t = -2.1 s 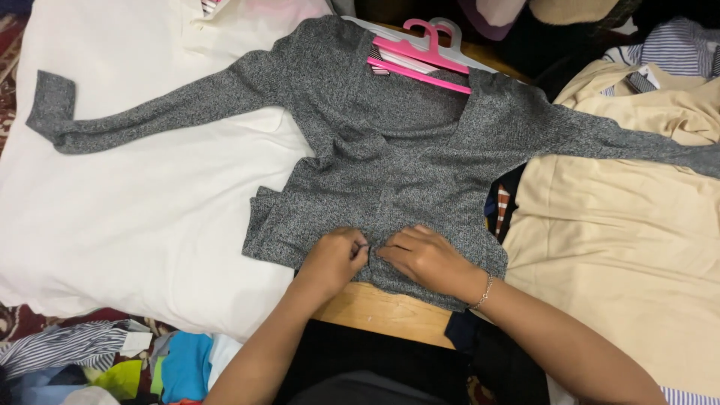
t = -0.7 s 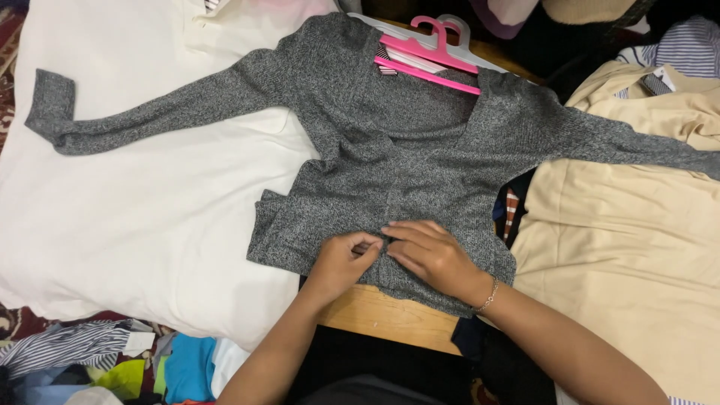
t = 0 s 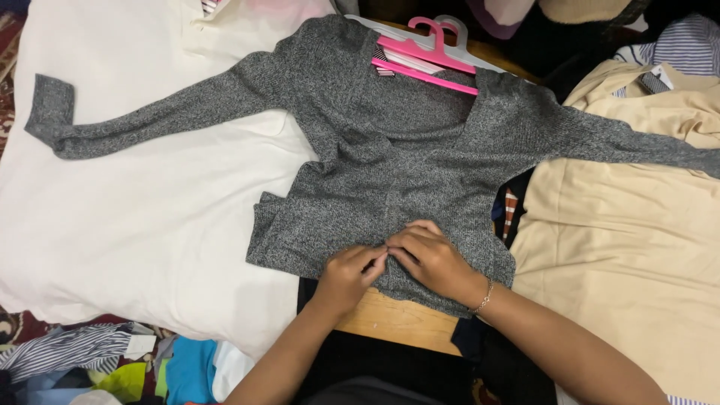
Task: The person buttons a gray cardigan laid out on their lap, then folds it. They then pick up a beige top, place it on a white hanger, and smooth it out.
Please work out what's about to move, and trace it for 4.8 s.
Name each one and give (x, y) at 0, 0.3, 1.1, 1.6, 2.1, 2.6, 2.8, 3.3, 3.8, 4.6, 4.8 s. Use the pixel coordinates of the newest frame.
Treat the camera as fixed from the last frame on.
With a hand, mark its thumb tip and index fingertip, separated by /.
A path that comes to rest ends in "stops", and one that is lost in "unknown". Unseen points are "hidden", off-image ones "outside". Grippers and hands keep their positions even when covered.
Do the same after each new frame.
gray knit cardigan: (391, 182) (392, 183) (395, 188) (395, 190) (400, 186) (409, 143) (412, 145) (407, 148) (403, 143) (404, 138) (404, 137)
left hand: (383, 256)/(386, 253) (386, 256)/(389, 252) (296, 196)/(281, 198) (297, 227)/(283, 225) (259, 145)/(256, 150) (306, 14)/(305, 22) (342, 62)/(327, 30) (415, 118)/(406, 109) (397, 112)/(399, 107) (404, 109)/(406, 99) (405, 109)/(407, 98)
right hand: (390, 251)/(387, 249) (391, 249)/(389, 246) (494, 254)/(507, 256) (488, 270)/(496, 272) (573, 195)/(565, 204) (584, 76)/(589, 79) (518, 106)/(524, 97) (429, 117)/(428, 112) (412, 123)/(417, 116) (412, 113)/(415, 110) (411, 115)/(413, 109)

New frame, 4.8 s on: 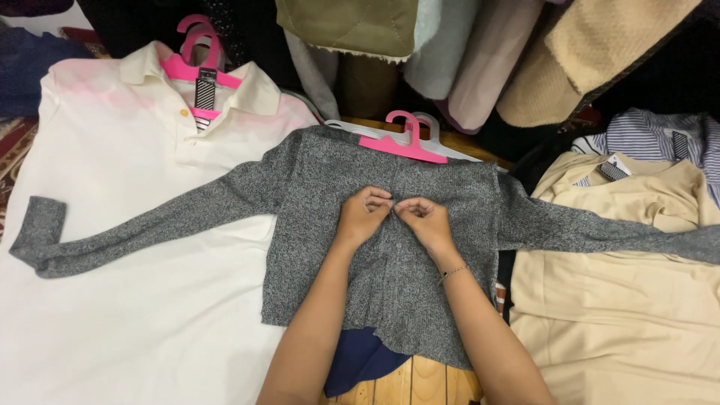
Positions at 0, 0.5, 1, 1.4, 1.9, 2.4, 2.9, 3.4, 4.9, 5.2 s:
left hand: (388, 206)/(389, 196) (389, 211)/(391, 196) (391, 214)/(392, 194) (393, 213)/(392, 194) (391, 208)/(392, 193) (391, 206)/(389, 192) (395, 263)/(380, 252) (377, 252)/(379, 246) (384, 247)/(389, 241) (381, 240)/(388, 239)
right hand: (394, 210)/(396, 203) (396, 209)/(397, 202) (397, 209)/(399, 205) (399, 210)/(402, 206) (400, 211)/(403, 206) (401, 208)/(404, 203) (404, 248)/(405, 246) (402, 250)/(395, 244) (395, 251)/(397, 243) (392, 248)/(394, 238)

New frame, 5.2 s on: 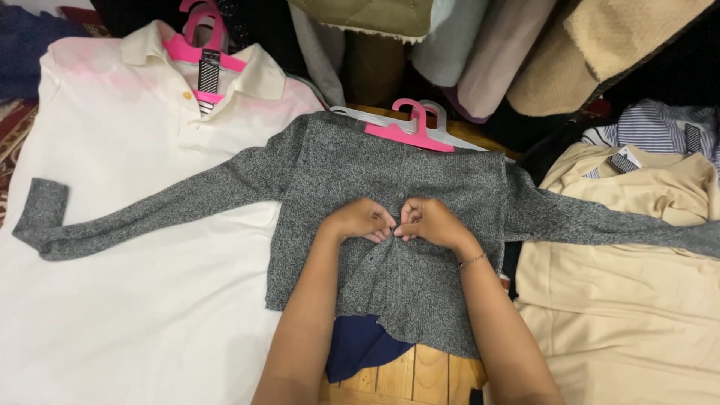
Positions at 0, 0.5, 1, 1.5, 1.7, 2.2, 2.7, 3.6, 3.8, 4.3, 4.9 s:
left hand: (387, 227)/(393, 226) (397, 234)/(394, 230) (394, 251)/(394, 249) (401, 251)/(401, 248) (404, 254)/(403, 252) (402, 246)/(396, 246) (403, 248)/(396, 245) (389, 276)/(380, 264) (374, 278)/(369, 271) (383, 263)/(384, 257) (388, 261)/(391, 255)
right hand: (398, 235)/(401, 225) (398, 235)/(399, 225) (400, 248)/(402, 244) (409, 249)/(411, 242) (411, 247)/(414, 241) (409, 246)/(432, 245) (411, 247)/(435, 250) (407, 254)/(416, 252) (391, 285)/(394, 275) (399, 272)/(392, 271) (400, 264)/(397, 262)

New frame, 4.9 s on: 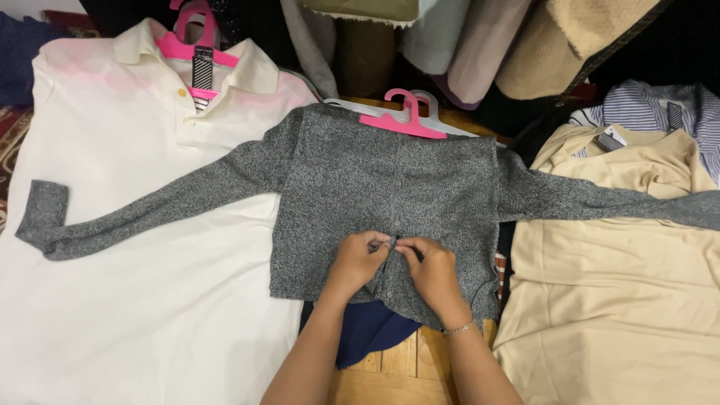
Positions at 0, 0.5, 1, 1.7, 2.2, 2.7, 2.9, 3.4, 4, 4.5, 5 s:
left hand: (387, 245)/(390, 239) (389, 249)/(390, 239) (394, 249)/(393, 239) (395, 248)/(397, 240) (395, 244)/(398, 237) (369, 276)/(371, 238) (371, 252)/(358, 213) (372, 235)/(368, 208) (389, 246)/(392, 216) stops
right hand: (399, 246)/(396, 245) (398, 245)/(397, 243) (394, 248)/(401, 221) (399, 241)/(404, 240) (401, 238)/(402, 239) (395, 307)/(396, 289) (392, 303)/(390, 291) (388, 290)/(389, 290) (404, 243)/(401, 242) (398, 245)/(399, 246) (400, 243)/(399, 238)

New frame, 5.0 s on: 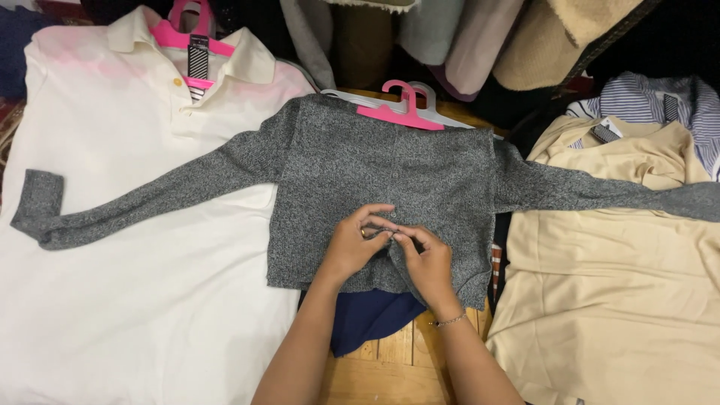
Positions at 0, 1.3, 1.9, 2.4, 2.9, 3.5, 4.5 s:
gray knit cardigan: (388, 199) (386, 201) (388, 212) (383, 229) (376, 263) (382, 254) (374, 266)
left hand: (386, 236)/(392, 206) (387, 280)/(388, 230) (296, 295)/(296, 266) (217, 295)/(231, 286) (200, 328)/(216, 332) (301, 220)/(286, 221) (261, 272)/(276, 256)
right hand: (396, 234)/(395, 229) (428, 226)/(427, 218) (451, 331)/(468, 304) (536, 340)/(516, 312) (547, 373)/outside (471, 256)/(467, 241) (547, 368)/(525, 355)

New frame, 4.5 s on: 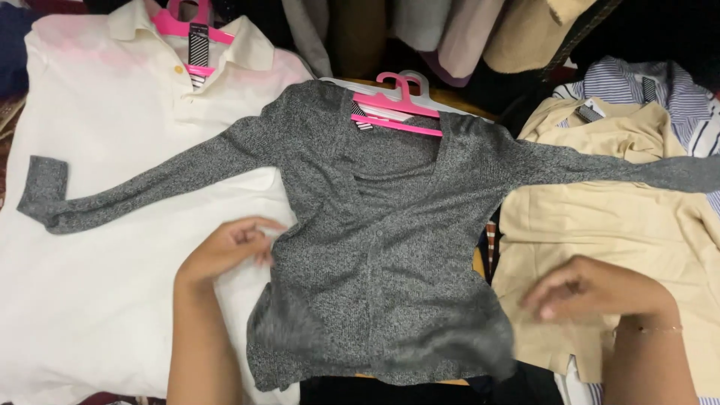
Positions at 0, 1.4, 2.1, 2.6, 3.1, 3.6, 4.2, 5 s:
gray knit cardigan: (378, 234) (381, 219) (371, 206) (346, 222) (250, 197) (212, 184) (183, 177) (194, 165)
pink plastic hanger: (398, 105) (402, 90) (385, 83) (331, 96) (169, 39) (166, 20) (148, 20) (150, 13)
left hand: (269, 244)/(283, 230) (280, 167)/(286, 186) (294, 153)/(251, 159) (111, 163)/(109, 126) (60, 151)/(82, 153) (91, 220)/(97, 206) (65, 236)/(72, 226) (103, 203)/(73, 204)
right hand: (542, 319)/(522, 311) (448, 145)/(468, 106) (424, 145)/(446, 105) (383, 162)/(400, 109) (254, 109)/(259, 45) (239, 76)/(252, 27) (224, 79)/(233, 14) (228, 183)/(221, 164)

